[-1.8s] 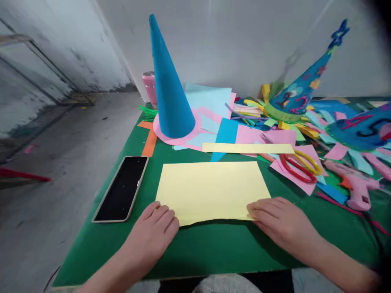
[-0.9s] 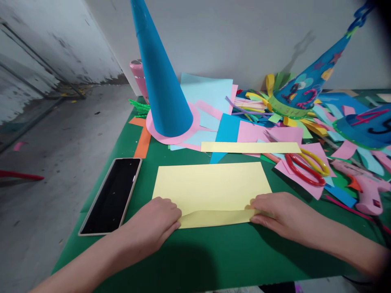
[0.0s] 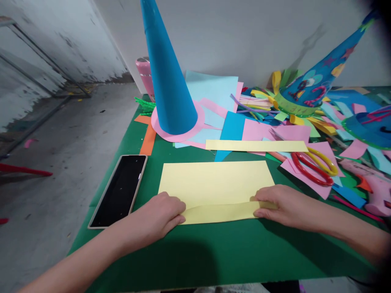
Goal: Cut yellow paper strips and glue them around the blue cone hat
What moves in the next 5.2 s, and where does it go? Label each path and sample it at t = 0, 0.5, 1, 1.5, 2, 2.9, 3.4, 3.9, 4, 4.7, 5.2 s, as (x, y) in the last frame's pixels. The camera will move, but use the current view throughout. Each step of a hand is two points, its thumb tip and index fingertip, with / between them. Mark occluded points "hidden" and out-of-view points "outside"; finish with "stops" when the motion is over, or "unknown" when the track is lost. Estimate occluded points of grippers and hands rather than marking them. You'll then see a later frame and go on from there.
large yellow paper sheet: (217, 190) (215, 191) (220, 198) (221, 191) (222, 191) (222, 190) (223, 190) (222, 189) stops
left hand: (184, 216)/(172, 226) (192, 227)/(185, 228) (199, 235)/(202, 242) (203, 219)/(198, 229) (206, 217)/(197, 224) (205, 210)/(194, 215) (202, 207)/(194, 211) (205, 207)/(194, 209) (205, 206)/(194, 209) (199, 220)/(222, 217) (199, 218)/(222, 216)
right hand: (257, 211)/(260, 214) (262, 217)/(262, 219) (256, 225)/(243, 226) (247, 217)/(251, 225) (248, 217)/(253, 224) (243, 216)/(247, 215) (244, 216)/(247, 217) (245, 216)/(245, 215) (245, 217)/(244, 215) (245, 217)/(252, 216) (257, 209)/(261, 210)

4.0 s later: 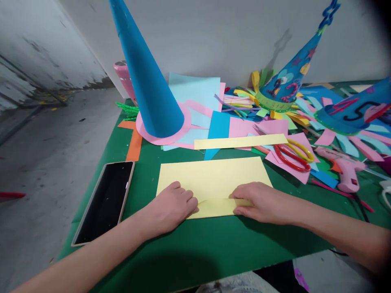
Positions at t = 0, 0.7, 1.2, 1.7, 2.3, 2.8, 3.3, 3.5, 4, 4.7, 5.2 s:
large yellow paper sheet: (213, 186) (212, 186) (212, 185) (210, 184) (211, 192) (212, 196) (215, 197) (216, 197) (218, 198) (212, 198) (211, 196)
left hand: (197, 206)/(187, 210) (192, 220)/(214, 214) (192, 218)/(215, 212) (194, 217)/(217, 212) (196, 230)/(220, 222) (200, 238)/(226, 225) (202, 239)/(226, 225) (203, 239)/(225, 226) (252, 292)/(257, 234) (239, 290)/(256, 227) (230, 268)/(254, 225)
right hand: (236, 210)/(236, 209) (236, 211)/(243, 209) (246, 202)/(251, 202) (245, 202)/(250, 198) (250, 209)/(256, 199) (251, 203)/(257, 197) (279, 212)/(280, 212) (277, 211)/(277, 212) (275, 211)/(273, 210) (274, 204)/(280, 209) (274, 204)/(280, 206)

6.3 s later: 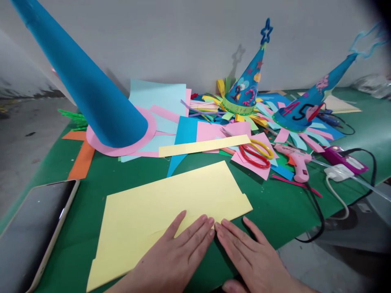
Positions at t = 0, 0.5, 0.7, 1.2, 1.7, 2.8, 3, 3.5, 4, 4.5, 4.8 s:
large yellow paper sheet: (173, 212) (173, 213) (172, 214) (178, 211) (179, 208) (179, 213) (181, 212) (183, 212) (180, 212) (178, 211) (179, 209)
left hand: (193, 272)/(220, 235) (197, 286)/(220, 235) outside/(222, 234) outside/(218, 237) outside/(205, 237) outside/(115, 252) outside/(144, 289) outside outside outside/(199, 244) outside/(185, 247)
right hand: (225, 279)/(216, 237) (254, 263)/(245, 215) (262, 251)/(259, 204) (232, 278)/(219, 238) (231, 277)/(218, 236) (233, 278)/(219, 241) (232, 278)/(218, 242) (233, 272)/(219, 241) (231, 278)/(218, 243) outside/(192, 257) outside/(191, 249)

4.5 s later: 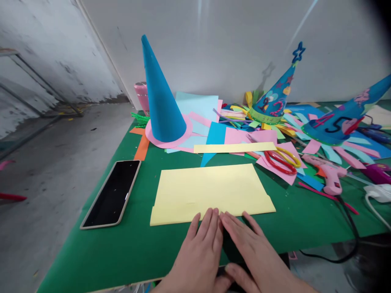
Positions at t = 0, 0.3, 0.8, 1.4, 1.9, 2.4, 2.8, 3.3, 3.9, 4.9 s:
left hand: (227, 271)/(226, 221) (224, 268)/(214, 221) (173, 277)/(167, 225) (167, 275)/(155, 223) (167, 269)/(155, 220) (230, 267)/(217, 222) (186, 264)/(179, 221) (169, 257)/(159, 225) (212, 261)/(200, 217) (159, 220)/(155, 199)
right hand: (232, 264)/(224, 222) (227, 260)/(222, 218) (229, 261)/(221, 222) (257, 251)/(252, 216) (285, 234)/(283, 205) (235, 241)/(223, 215) (236, 243)/(225, 215) (235, 246)/(225, 217) (246, 246)/(240, 211) (218, 220)/(219, 208)

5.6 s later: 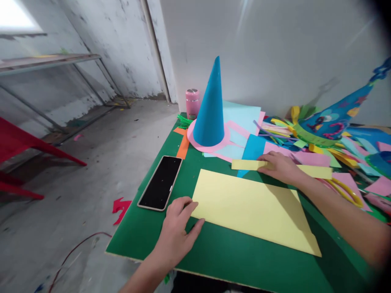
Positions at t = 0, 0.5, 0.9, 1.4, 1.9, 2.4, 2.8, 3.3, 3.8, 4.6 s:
large yellow paper sheet: (252, 205) (251, 209) (251, 209) (251, 209) (251, 209) (251, 209) (251, 209) (251, 209) (251, 209) (250, 213)
narrow yellow paper strip: (280, 168) (259, 190) (248, 229) (242, 227) (239, 223) (238, 219) (237, 217) (238, 219) (238, 219) (235, 223)
left hand: (198, 219)/(198, 206) (196, 233)/(198, 226) (192, 230)/(195, 224) (192, 230)/(194, 227) (192, 229)/(194, 223) (194, 228)/(194, 222) (192, 225)/(194, 220) (187, 226)/(193, 219) (194, 228)/(196, 217) (195, 226)/(195, 218)
right hand: (258, 168)/(258, 162) (246, 188)/(259, 196) (226, 212)/(236, 225) (224, 214)/(232, 229) (222, 213)/(228, 228) (223, 212)/(227, 227) (222, 210)/(227, 225) (221, 209)/(227, 225) (221, 210)/(225, 224) (205, 207)/(205, 211)

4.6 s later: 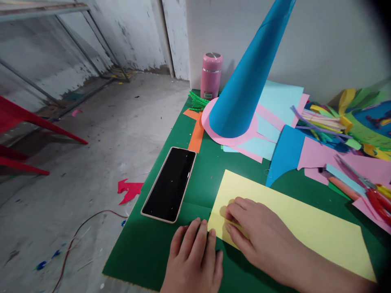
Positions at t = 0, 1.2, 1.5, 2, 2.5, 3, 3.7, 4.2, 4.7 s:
narrow yellow paper strip: (282, 259) (286, 264) (286, 264) (286, 262) (289, 261) (288, 262) (291, 270) (291, 268) (295, 272)
right hand: (232, 224)/(231, 228) (233, 227)/(222, 220) (233, 231)/(223, 224) (244, 240)/(229, 227) (270, 240)/(254, 225) (268, 261)/(254, 226) (275, 274)/(256, 249) (272, 270)/(254, 243) (242, 242)/(231, 226)

